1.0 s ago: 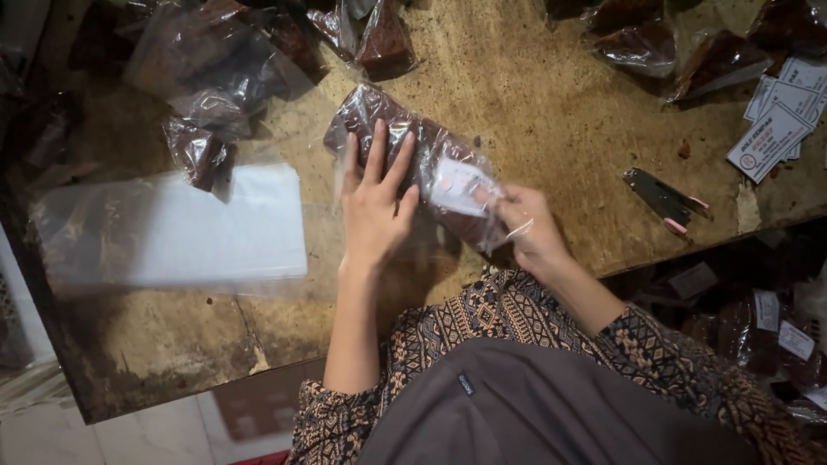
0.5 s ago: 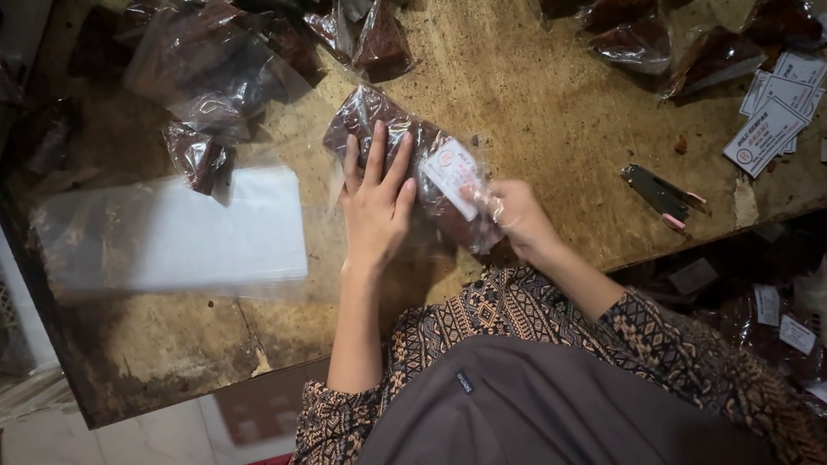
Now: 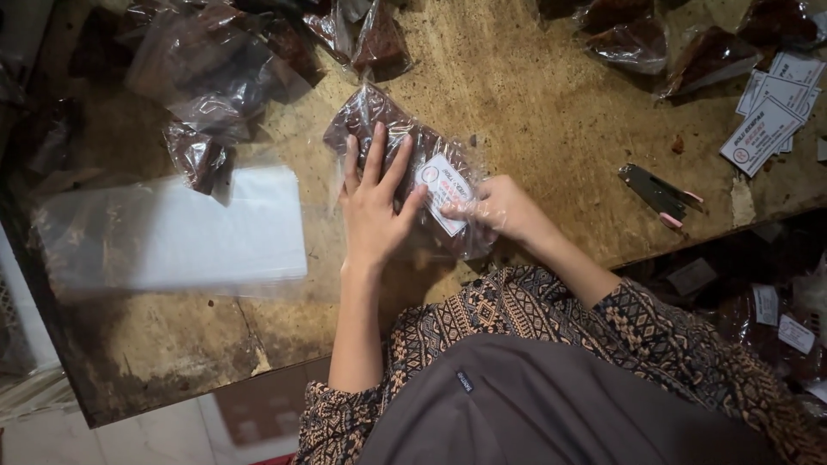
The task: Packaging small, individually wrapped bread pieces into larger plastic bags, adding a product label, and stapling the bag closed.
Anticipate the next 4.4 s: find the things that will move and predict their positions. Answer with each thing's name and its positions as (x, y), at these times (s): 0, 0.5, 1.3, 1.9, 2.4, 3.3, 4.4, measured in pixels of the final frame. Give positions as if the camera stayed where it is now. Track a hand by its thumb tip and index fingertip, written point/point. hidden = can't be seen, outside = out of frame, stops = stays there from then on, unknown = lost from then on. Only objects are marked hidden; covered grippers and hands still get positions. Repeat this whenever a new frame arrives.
white printed product label: (446, 194) (454, 179) (445, 200) (450, 191) (446, 176) (442, 170) (419, 161)
left hand: (429, 189)/(413, 141) (405, 180)/(411, 141) (422, 183)/(411, 139) (403, 178)/(399, 134) (402, 176)/(399, 133) (406, 175)/(396, 133) (429, 181)/(388, 128)
right hand: (442, 220)/(473, 230) (458, 188)/(480, 219) (446, 229)/(471, 235) (452, 197)/(485, 224) (447, 192)/(463, 209) (440, 180)/(467, 201) (446, 180)/(475, 203)

